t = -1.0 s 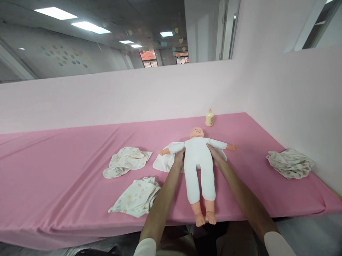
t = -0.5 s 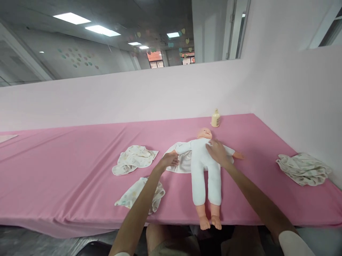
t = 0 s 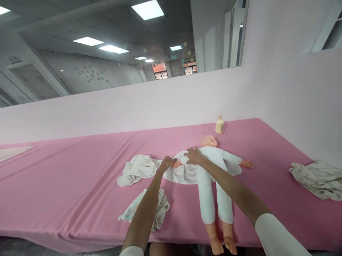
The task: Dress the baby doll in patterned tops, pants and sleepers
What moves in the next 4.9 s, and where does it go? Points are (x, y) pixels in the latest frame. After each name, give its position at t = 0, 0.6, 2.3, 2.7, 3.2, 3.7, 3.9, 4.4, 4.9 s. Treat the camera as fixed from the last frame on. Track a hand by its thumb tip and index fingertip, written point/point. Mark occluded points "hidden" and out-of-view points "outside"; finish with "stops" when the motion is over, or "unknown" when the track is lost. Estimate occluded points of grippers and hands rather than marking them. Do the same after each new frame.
baby doll with white body: (212, 171) (208, 171) (208, 171) (209, 171) (208, 169) (206, 167) (206, 168) (205, 170) (203, 170)
patterned long-sleeved baby top: (187, 171) (183, 167) (190, 160) (193, 157) (193, 157) (231, 166) (239, 171) (230, 172) (224, 172)
left hand: (176, 159)/(170, 162) (177, 153)/(175, 156) (178, 156)/(176, 153) (221, 161)/(225, 157) (229, 158)/(230, 153) (224, 150)/(224, 148) (222, 151)/(222, 149) stops
right hand: (187, 163)/(185, 156) (187, 154)/(189, 151) (201, 147)/(198, 145) (243, 156)/(238, 158) (257, 163)/(256, 167) (245, 165)/(247, 168) (266, 175)/(272, 180) unknown

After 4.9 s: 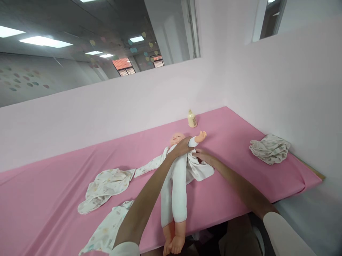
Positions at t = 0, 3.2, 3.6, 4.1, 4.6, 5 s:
baby doll with white body: (176, 169) (180, 166) (181, 166) (183, 166) (185, 167) (185, 169)
patterned long-sleeved baby top: (194, 166) (203, 154) (201, 155) (198, 152) (201, 160) (198, 163)
left hand: (193, 148)/(194, 144) (207, 147)/(206, 142) unknown
right hand: (191, 154)/(191, 155) (210, 137)/(208, 136) (205, 147)/(202, 142) (207, 177)/(210, 180) (218, 173)/(226, 178) (207, 195)/(211, 201)

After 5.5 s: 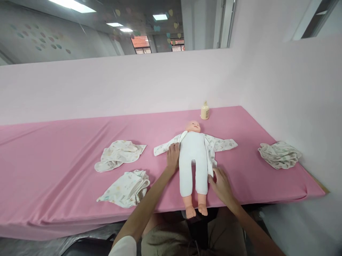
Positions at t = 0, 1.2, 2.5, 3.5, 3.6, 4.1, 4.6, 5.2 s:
patterned long-sleeved baby top: (208, 150) (207, 148) (200, 153) (195, 145) (195, 145) (193, 146) stops
left hand: (177, 151)/(178, 145) (177, 146)/(173, 146) (186, 137)/(183, 140) (185, 132)/(187, 132) (186, 132)/(187, 133) (190, 135)/(191, 135) (190, 136)/(191, 137) (190, 133)/(191, 136)
right hand: (211, 176)/(209, 173) (206, 159)/(208, 154) (202, 144)/(203, 144) unknown

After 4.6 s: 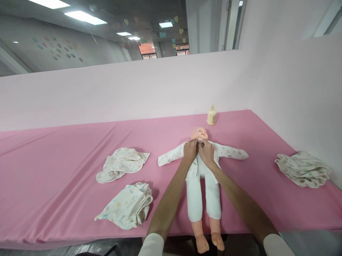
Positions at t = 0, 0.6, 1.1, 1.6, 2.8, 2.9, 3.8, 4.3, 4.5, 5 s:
left hand: (197, 144)/(199, 145) (197, 141)/(199, 145) (197, 142)/(195, 145) (194, 152)/(196, 151) (197, 154)/(200, 154) (197, 155)/(200, 154) (198, 151)/(200, 155) (199, 160)/(199, 157) (195, 167)/(197, 165) (198, 163)/(199, 163)
right hand: (201, 144)/(197, 143) (202, 147)/(195, 144) (200, 147)/(195, 143) (205, 153)/(203, 155) (203, 153)/(198, 153) (203, 154)/(198, 153) (202, 158)/(198, 148) (206, 163)/(203, 155) (212, 169)/(207, 167) (208, 166)/(205, 165)

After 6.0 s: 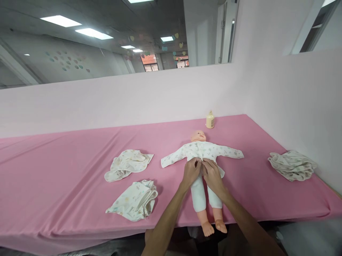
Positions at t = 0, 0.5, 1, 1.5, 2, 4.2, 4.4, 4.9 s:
patterned baby pants: (292, 166) (292, 166) (292, 166) (292, 166) (292, 166) (228, 164) (217, 166) (192, 155)
left hand: (200, 161)/(203, 164) (200, 160)/(200, 167) (199, 163)/(199, 167) (186, 180)/(188, 178) (185, 154)/(185, 156) (207, 177)/(201, 162) (211, 177)/(212, 171) (164, 145)/(165, 143)
right hand: (206, 166)/(198, 164) (205, 167)/(199, 161) (207, 171)/(203, 165) (219, 174)/(216, 177) (215, 152)/(213, 152) (242, 158)/(240, 146) (218, 172)/(217, 161) (228, 162)/(230, 152)

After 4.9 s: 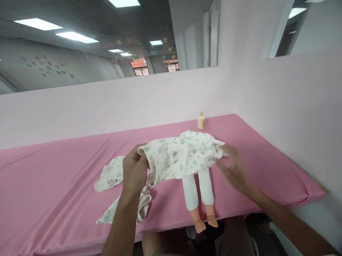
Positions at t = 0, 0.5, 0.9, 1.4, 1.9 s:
patterned baby pants: (181, 155) (180, 164) (176, 190) (206, 235) (201, 215)
left hand: (153, 148)/(155, 146) (142, 153)/(146, 153) (128, 132)/(131, 132) (169, 253)/outside (175, 190)/(177, 199)
right hand: (216, 160)/(218, 150) (203, 148)/(198, 146) (214, 136)/(205, 133) (240, 222)/(234, 227) (222, 209)/(210, 204)

